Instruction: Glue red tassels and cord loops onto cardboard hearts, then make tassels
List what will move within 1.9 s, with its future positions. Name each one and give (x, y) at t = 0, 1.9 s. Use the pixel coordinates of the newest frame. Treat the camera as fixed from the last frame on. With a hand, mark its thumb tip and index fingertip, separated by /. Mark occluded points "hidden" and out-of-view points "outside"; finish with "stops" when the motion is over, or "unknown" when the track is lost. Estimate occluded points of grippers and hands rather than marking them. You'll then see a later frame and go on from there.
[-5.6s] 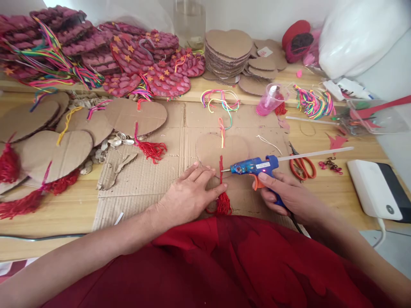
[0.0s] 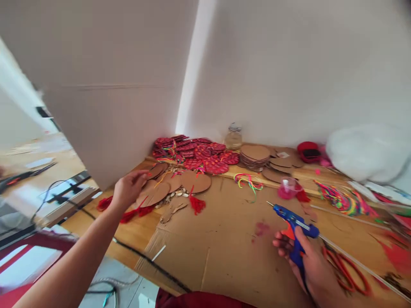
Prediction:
blue hot glue gun: (297, 224) (329, 188)
cardboard heart with red tassel: (153, 173) (139, 191)
left hand: (149, 178)/(152, 175) (247, 212)/(243, 204)
right hand: (293, 225)/(287, 233) (333, 196)/(299, 188)

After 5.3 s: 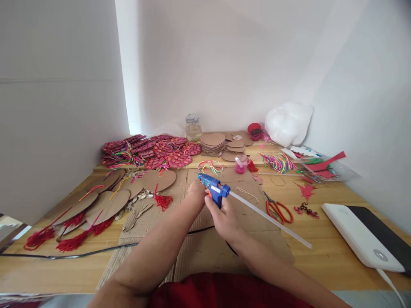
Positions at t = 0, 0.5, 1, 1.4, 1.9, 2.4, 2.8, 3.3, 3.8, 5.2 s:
blue hot glue gun: (215, 187) (213, 188) (243, 185) (239, 191) (236, 193) (245, 188) (251, 186) (267, 174) (252, 185) (252, 186)
plain cardboard heart: (213, 138) (213, 138) (213, 138) (215, 137) (218, 140) (218, 136) (200, 184) (205, 206) stops
right hand: (208, 196)/(206, 190) (206, 197)/(203, 189) (231, 193)/(227, 194) (230, 195)/(229, 202) (229, 195)/(228, 206) (237, 191)/(237, 199) (248, 187)/(252, 203) (266, 179)/(267, 187) (243, 188)/(242, 194) (244, 190)/(242, 196)

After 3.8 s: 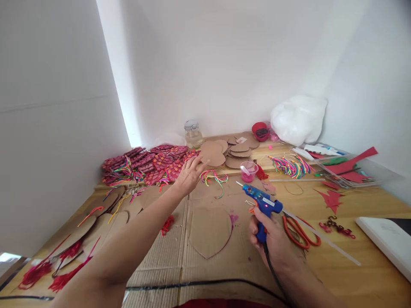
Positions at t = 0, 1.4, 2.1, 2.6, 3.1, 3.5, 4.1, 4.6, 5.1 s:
blue hot glue gun: (263, 201) (263, 202) (270, 196) (255, 200) (245, 199) (246, 197) (243, 203) (237, 208) (236, 207)
yellow-green cord loop: hidden (218, 182) (230, 218) (232, 240) (231, 239) (231, 236) (216, 221) (212, 214) (210, 210)
left hand: (199, 174)/(208, 163) (209, 179)/(211, 177) (233, 213)/(224, 211) (238, 245)/(238, 225) (241, 253)/(240, 246) (240, 252)/(237, 255) (224, 227)/(223, 230) (220, 218)/(222, 221) (219, 215)/(219, 213)
right hand: (253, 206)/(252, 212) (253, 208)/(252, 215) (247, 207)/(255, 204) (234, 217)/(239, 208) (227, 217)/(232, 209) (228, 214)/(234, 208) (228, 213)/(232, 211) (220, 226)/(224, 216) (219, 225)/(225, 216)

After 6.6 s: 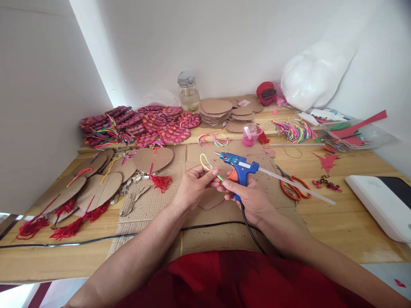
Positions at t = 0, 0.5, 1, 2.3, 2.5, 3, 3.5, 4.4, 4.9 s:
blue hot glue gun: (241, 165) (246, 164) (248, 163) (252, 163) (251, 163) (246, 165) (243, 166) stops
yellow-green cord loop: (209, 166) (215, 169) (222, 174) (225, 171) (225, 172) (222, 174) (221, 174) (211, 167) (212, 169)
left hand: (222, 170)/(218, 174) (221, 171)/(227, 172) (221, 169)/(224, 179) (221, 176)/(227, 179) (224, 177)/(228, 183) (227, 180)/(230, 177) (229, 179)/(228, 179) (220, 169)/(217, 174) (221, 171)/(218, 174)
right hand: (222, 180)/(227, 176) (225, 178)/(231, 175) (227, 176)/(234, 171) (229, 172)/(237, 170) (229, 173)/(237, 170) (226, 177)/(232, 173) (222, 181)/(228, 176) (225, 179)/(230, 175) (223, 181)/(228, 176)

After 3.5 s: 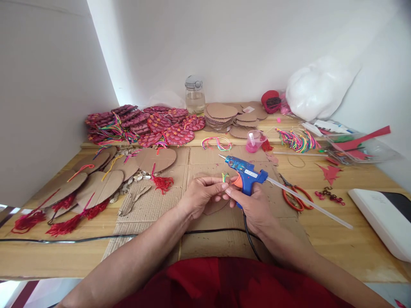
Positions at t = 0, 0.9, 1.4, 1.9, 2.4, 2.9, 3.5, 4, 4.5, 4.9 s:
yellow-green cord loop: (224, 179) (215, 171) (216, 173) (216, 173) (216, 173) (215, 170) (205, 164) (203, 172) stops
left hand: (233, 185)/(231, 185) (224, 174)/(220, 179) (225, 176)/(221, 179) (225, 176)/(221, 180) (225, 177)/(221, 182) (223, 175)/(219, 179) (211, 169)/(204, 174) (207, 177)/(204, 182) stops
right hand: (225, 187)/(231, 181) (229, 184)/(233, 180) (226, 186)/(231, 181) (227, 186)/(230, 181) (224, 188)/(229, 182) (224, 187)/(231, 184) (231, 182)/(234, 179) (233, 183)/(235, 182) (231, 183)/(233, 189) (234, 186)/(234, 190)

